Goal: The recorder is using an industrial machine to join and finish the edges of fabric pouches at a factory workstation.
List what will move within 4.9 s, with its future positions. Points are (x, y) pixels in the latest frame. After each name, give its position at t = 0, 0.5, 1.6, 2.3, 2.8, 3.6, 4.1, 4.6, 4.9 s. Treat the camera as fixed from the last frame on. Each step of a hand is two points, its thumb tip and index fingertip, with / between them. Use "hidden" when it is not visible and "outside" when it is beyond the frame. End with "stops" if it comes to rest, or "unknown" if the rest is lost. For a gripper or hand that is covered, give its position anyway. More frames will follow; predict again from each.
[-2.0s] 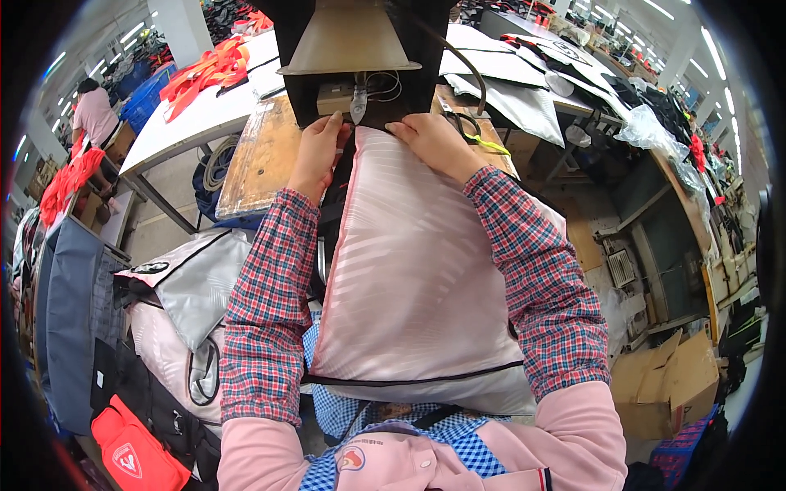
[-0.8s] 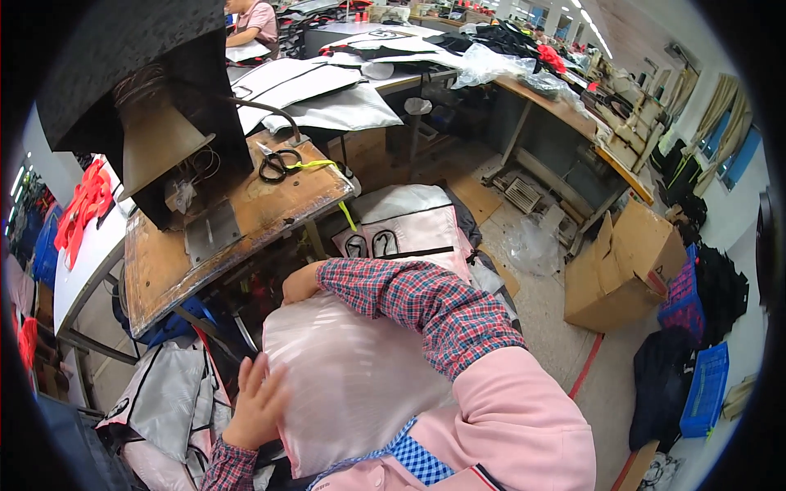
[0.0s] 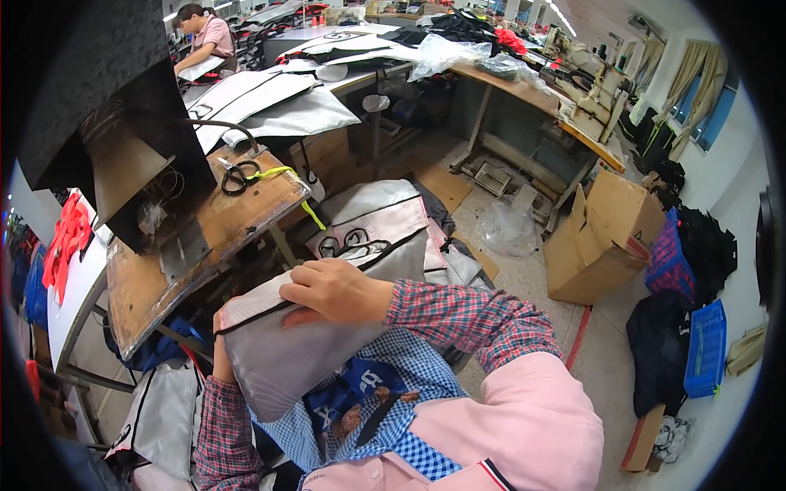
pink and silver fabric pouch with black trim: (313, 338) (291, 292) (265, 268) (262, 265) (295, 265) (465, 122) (363, 251) (362, 238) (362, 238)
left hand: (237, 314)/(245, 300) (180, 293)/(189, 275) (157, 236)/(166, 236) (155, 229)/(163, 232) (134, 270)/(146, 276) (259, 417)/(259, 418) outside unknown
right hand: (294, 320)/(288, 292) (227, 244)/(235, 242) (203, 220)/(209, 219) (200, 215)/(203, 212) (236, 209)/(242, 207) (493, 83)/(492, 74) (294, 272)/(296, 267) (290, 278)/(294, 273) (232, 397)/(216, 388)

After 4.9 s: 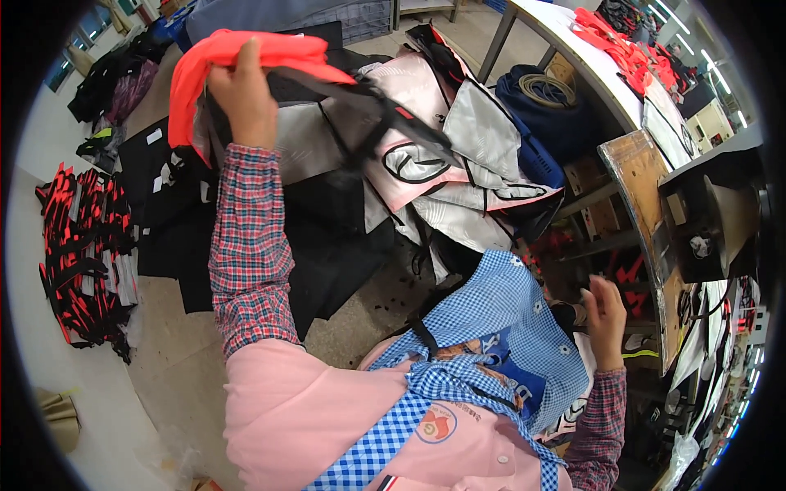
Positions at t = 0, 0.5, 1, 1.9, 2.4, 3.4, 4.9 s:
red and black pouch with pink-silver lining: (301, 80) (385, 119) (670, 236) (555, 191) (663, 445) (656, 381) (658, 268)
left hand: (252, 41)/(248, 42) (245, 8)/outside (553, 101)/(553, 92) outside (516, 250)/(477, 210) (668, 241)/(646, 227) (682, 218)/(663, 207)
right hand: (585, 296)/(595, 279) (463, 243)/(517, 163) (486, 278)/(549, 216) (478, 395)/(466, 380) (544, 281)/(539, 260) (689, 305)/(688, 295) (692, 253)/(690, 257)

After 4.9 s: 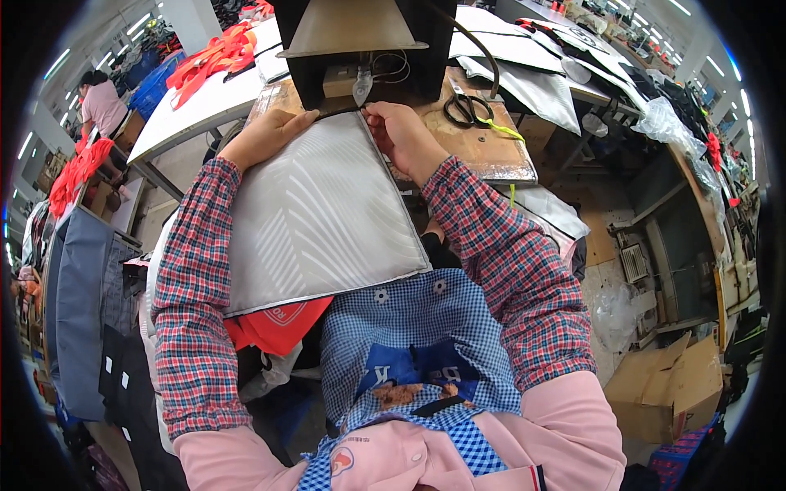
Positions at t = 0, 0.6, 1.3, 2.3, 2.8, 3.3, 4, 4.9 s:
red and black pouch with pink-silver lining: (319, 221) (316, 221) (331, 401) (317, 377) (322, 383) (339, 330) (328, 274) (334, 265)
left hand: (313, 117)/(304, 133) (309, 115)/(297, 130) (301, 486)/(267, 455) (424, 456)/(399, 443) (254, 263)/(258, 249) (293, 189)/(294, 193) (303, 137)/(292, 145) (301, 122)/(292, 133)
right hand: (369, 107)/(369, 114) (387, 90)/(389, 99) (365, 323)/(353, 287) (302, 243)/(295, 241) (335, 218)/(325, 210) (384, 155)/(364, 163) (369, 114)/(366, 124) (371, 106)/(367, 110)

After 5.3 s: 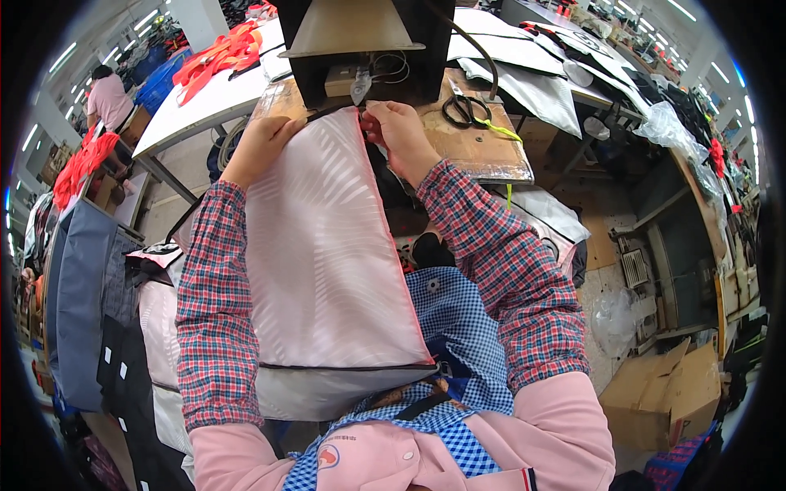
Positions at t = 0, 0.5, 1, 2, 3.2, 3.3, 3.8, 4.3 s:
red and black pouch with pink-silver lining: (325, 258) (332, 322) (413, 322) (415, 375) (417, 308) (413, 308) (417, 296) (416, 291)
left hand: (300, 121)/(290, 133) (285, 162)/(268, 177) (303, 189)/(293, 206) (410, 239)/(382, 238) (332, 119)/(344, 131) (330, 118)/(341, 128) (339, 109)/(351, 118) (337, 101)/(349, 108)
right hand: (369, 104)/(364, 113) (380, 246)/(379, 225) (558, 238)/(545, 227) (412, 258)/(420, 262) (444, 181)/(447, 187) (443, 179)/(448, 184) (449, 170)/(447, 173) (448, 164)/(446, 164)

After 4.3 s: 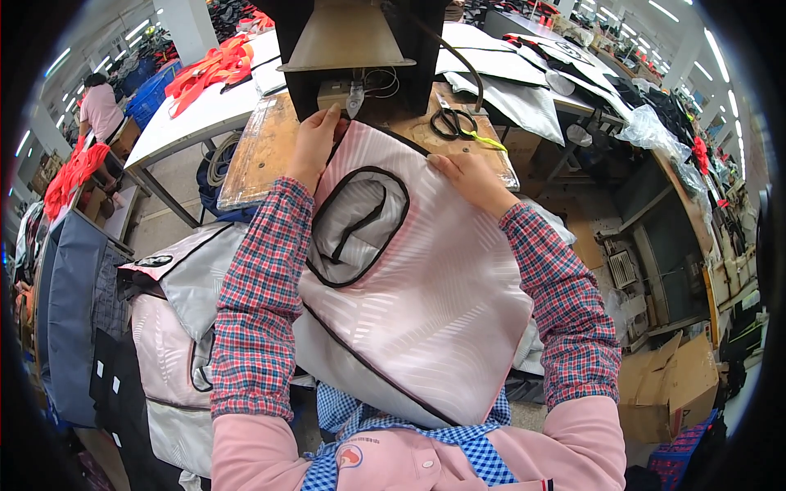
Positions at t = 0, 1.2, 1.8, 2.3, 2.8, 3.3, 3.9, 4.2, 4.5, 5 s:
red and black pouch with pink-silver lining: (411, 282) (418, 346) (442, 366) (469, 342) (443, 305) (419, 240) (408, 211) (412, 203) (410, 194) (406, 193)
left hand: (337, 105)/(347, 113) (317, 325)/(320, 326) (368, 218)/(374, 219) (419, 149)/(423, 162) (376, 132)/(391, 143) (353, 131)/(356, 142) (347, 120)/(347, 132) (352, 117)/(352, 125) (353, 111)/(351, 113) (352, 106)/(354, 109)
right hand: (437, 160)/(435, 163) (419, 255)/(432, 260) (405, 319)/(423, 293) (455, 234)/(473, 242) (436, 183)/(447, 192) (424, 148)/(426, 149) (403, 130)/(410, 133) (402, 123)/(404, 123) (404, 116)/(402, 117) (406, 113)/(403, 112)

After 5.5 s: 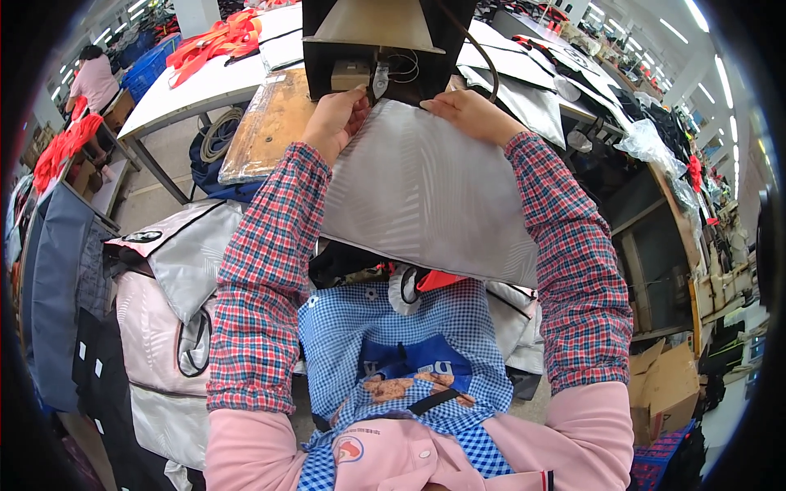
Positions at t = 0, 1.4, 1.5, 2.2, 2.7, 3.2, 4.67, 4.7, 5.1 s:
red and black pouch with pink-silver lining: (424, 196) (512, 245) (518, 236) stops
pink and silver fabric pouch with black trim: (182, 245) (203, 263) (208, 259) (170, 301) (227, 406) (233, 386) (309, 301) (310, 295) (310, 271)
left hand: (364, 87)/(366, 94) (202, 327)/(184, 320) (200, 316)/(182, 316) (79, 376)/(79, 362) outside (183, 466)/(168, 462) (305, 188)/(296, 189) (305, 184)/(296, 185) (304, 138)/(292, 143)
right hand: (431, 108)/(426, 105) (531, 269)/(532, 271) (522, 274)/(526, 276) (434, 266)/(434, 266) (274, 370)/(286, 359) (247, 339)/(246, 331) (388, 168)/(380, 181) (388, 163)/(381, 177) (378, 125)/(379, 137)

